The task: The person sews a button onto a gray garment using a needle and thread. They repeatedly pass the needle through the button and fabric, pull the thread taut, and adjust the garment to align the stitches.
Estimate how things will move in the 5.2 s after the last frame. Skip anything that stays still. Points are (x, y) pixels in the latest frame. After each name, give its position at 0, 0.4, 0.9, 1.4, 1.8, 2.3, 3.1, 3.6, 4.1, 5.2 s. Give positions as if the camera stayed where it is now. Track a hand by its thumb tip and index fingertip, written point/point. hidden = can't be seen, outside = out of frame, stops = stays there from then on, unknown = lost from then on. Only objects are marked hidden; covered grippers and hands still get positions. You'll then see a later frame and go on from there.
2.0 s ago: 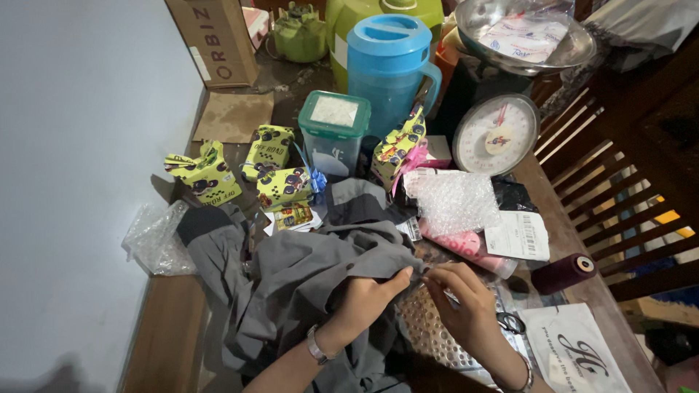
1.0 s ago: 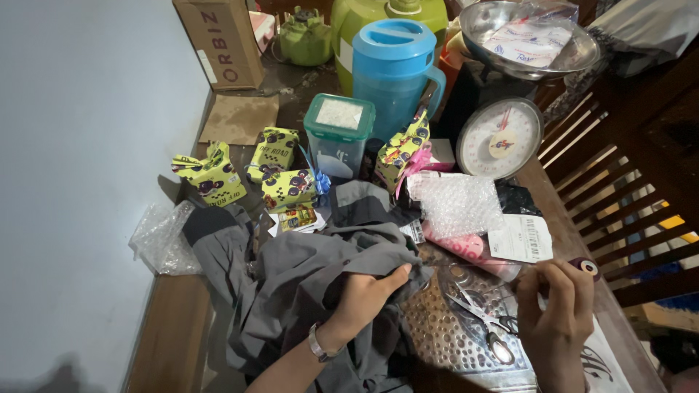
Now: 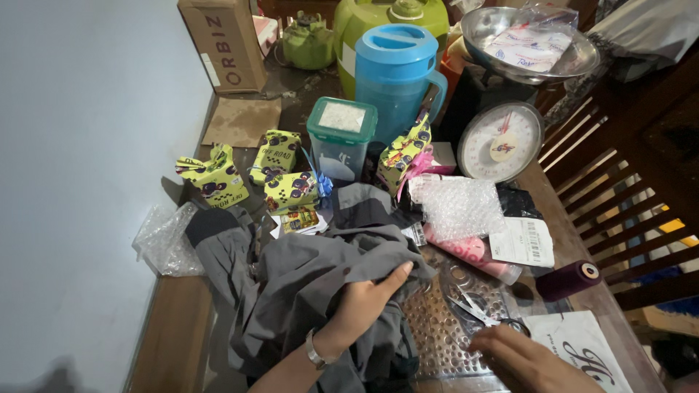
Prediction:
sewing needle with thread: (461, 290) (439, 297) (438, 298) (441, 297) (446, 304) (449, 299) (429, 291) (430, 286) (425, 275) (427, 291)
left hand: (410, 267)/(411, 262) (420, 277)/(419, 270) (425, 287)/(423, 276) (428, 301)/(427, 283) (433, 317)/(431, 308) (435, 304)/(434, 298) (411, 276)/(413, 270) (407, 274)/(407, 266) (405, 277)/(408, 269) (406, 269)/(407, 267)
right hand: (482, 372)/(470, 350) (452, 313)/(455, 290) (444, 305)/(449, 294) (445, 309)/(448, 296) (451, 322)/(449, 303) (459, 309)/(456, 296) (439, 308)/(432, 301) (442, 297)/(430, 288) (437, 286)/(419, 272) (426, 317)/(423, 301)

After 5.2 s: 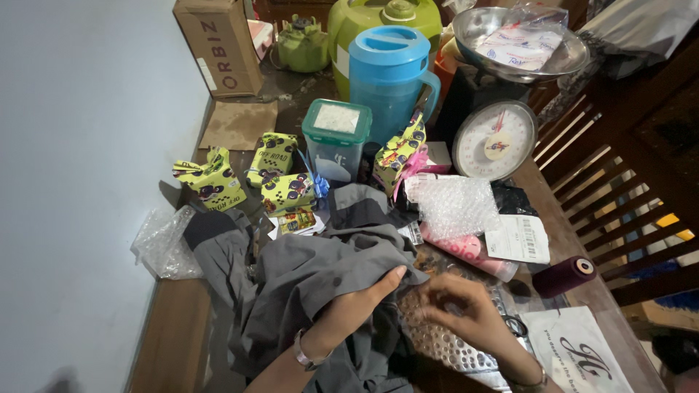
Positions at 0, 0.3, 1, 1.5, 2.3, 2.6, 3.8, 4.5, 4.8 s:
sewing needle with thread: (424, 290) (423, 281) (426, 288) (424, 288) (420, 272) (435, 249) (425, 289) (426, 272) (455, 255)
left hand: (400, 269)/(402, 267) (411, 276)/(413, 271) (412, 279)/(419, 277) (409, 274)/(412, 274) (400, 283)/(402, 283) (400, 285)/(398, 285) (399, 275)/(400, 272) (400, 279)/(404, 274) (387, 271)/(392, 265)
right hand: (423, 316)/(419, 301) (432, 291)/(423, 275) (424, 297)/(416, 281) (423, 293)/(413, 285) (419, 278)/(413, 273) (465, 240)/(458, 246) (428, 297)/(438, 294) (433, 272)/(451, 273) (465, 252)/(477, 254)

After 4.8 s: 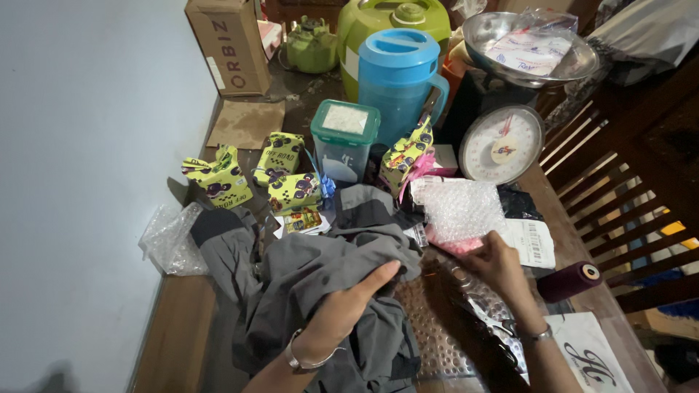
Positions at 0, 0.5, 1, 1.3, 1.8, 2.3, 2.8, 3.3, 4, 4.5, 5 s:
sewing needle with thread: (457, 257) (432, 284) (422, 300) (426, 307) (423, 283) (409, 295) (453, 264) (472, 259) (445, 278) hidden hidden
left hand: (391, 269)/(396, 263) (405, 270)/(408, 260) (396, 266)/(399, 256) (390, 265)/(392, 251) (400, 271)/(402, 259) (396, 271)/(400, 257) (395, 269)/(397, 256) (387, 264)/(391, 252) (409, 296)/(427, 280) (398, 272)/(404, 296) (435, 322)/(428, 318)
right hand: (467, 254)/(479, 256) (427, 309)/(459, 287) (424, 311)/(453, 301) (424, 327)/(420, 292) (427, 292)/(442, 285) (408, 301)/(416, 282) (459, 258)/(469, 250) (468, 259)/(487, 250) (449, 283)/(471, 280) (444, 312)/(463, 293) (447, 316)/(466, 302)

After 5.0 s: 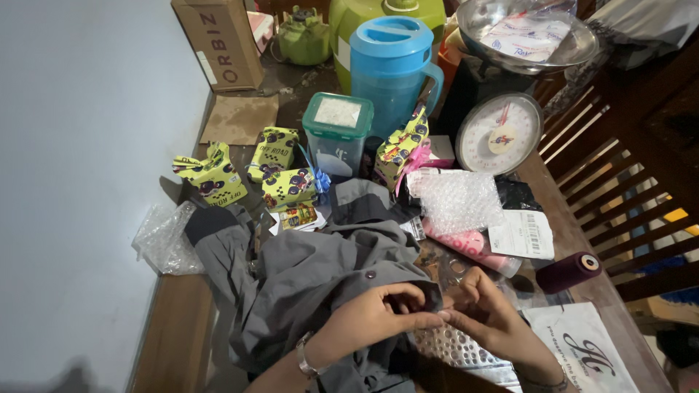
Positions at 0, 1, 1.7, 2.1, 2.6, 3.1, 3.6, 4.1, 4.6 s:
sewing needle with thread: hidden hidden hidden (427, 289) (432, 300) (432, 312) (432, 299) (426, 303) (455, 299)
left hand: (434, 323)/(427, 318) (380, 352)/(379, 359) (422, 328)/(427, 291) (414, 268)/(413, 271) (400, 274)/(404, 259) (397, 277)/(407, 266) (397, 272)/(405, 272) (417, 289)/(413, 265) (417, 290)/(413, 266)
right hand: (447, 316)/(466, 301) (465, 285)/(493, 275) (468, 272)/(489, 265) (443, 315)/(445, 306) (436, 309)/(463, 310) (440, 323)/(470, 323) (439, 311)/(469, 314) (425, 311)/(451, 309) (470, 299)/(447, 301)

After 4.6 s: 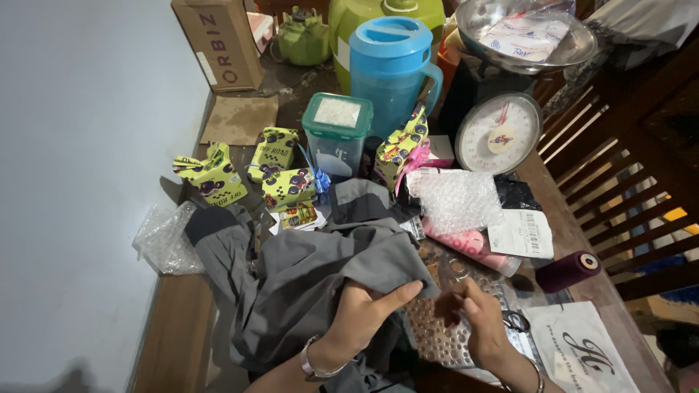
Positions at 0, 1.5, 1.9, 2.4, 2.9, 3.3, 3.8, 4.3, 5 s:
sewing needle with thread: (453, 298) (429, 303) (433, 304) (438, 305) (434, 299) (446, 282) (438, 281) (538, 313) (426, 285)
left hand: (415, 288)/(411, 264) (415, 291)/(415, 281) (415, 294)/(415, 277) (419, 299)/(414, 271) (418, 297)/(416, 279) (418, 292)/(416, 281) (422, 288)/(418, 277) (403, 260)/(397, 252) (421, 286)/(417, 272)
right hand: (468, 298)/(446, 300) (430, 305)/(421, 308) (433, 307)/(425, 309) (441, 304)/(433, 293) (433, 309)/(426, 296) (452, 294)/(445, 277) (437, 291)/(444, 283) (589, 312)/(574, 313) (430, 296)/(432, 277)

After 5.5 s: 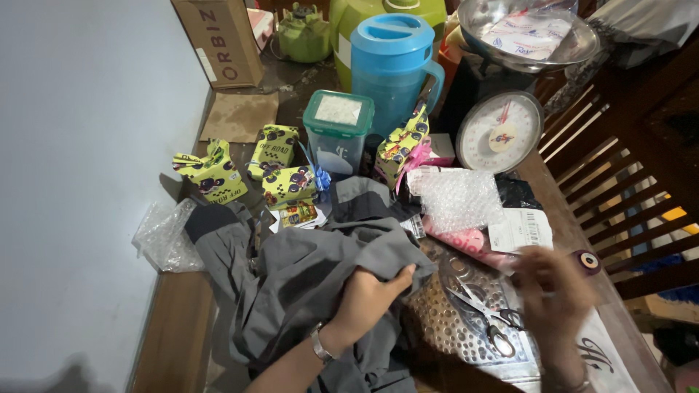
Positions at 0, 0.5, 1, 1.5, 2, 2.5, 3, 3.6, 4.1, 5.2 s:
sewing needle with thread: (513, 264) (454, 261) (469, 270) (533, 276) (526, 267) (440, 315) (436, 309) (436, 306) (445, 303) (444, 306)
left hand: (412, 272)/(408, 265) (417, 273)/(414, 262) (417, 274)/(413, 264) (403, 255)/(398, 247) (412, 271)/(409, 262) (422, 292)/(418, 281) (424, 309)/(433, 294) (433, 308)/(432, 292) (441, 316)/(440, 305) (437, 308)/(431, 300)
right hand: (524, 257)/(522, 255) (454, 277)/(460, 255) (472, 275)/(470, 272) (535, 282)/(538, 283) (540, 294)/(537, 266) (459, 324)/(464, 302) (444, 314)/(434, 323) (448, 312)/(440, 325) (453, 305)/(449, 321) (446, 313)/(456, 302)

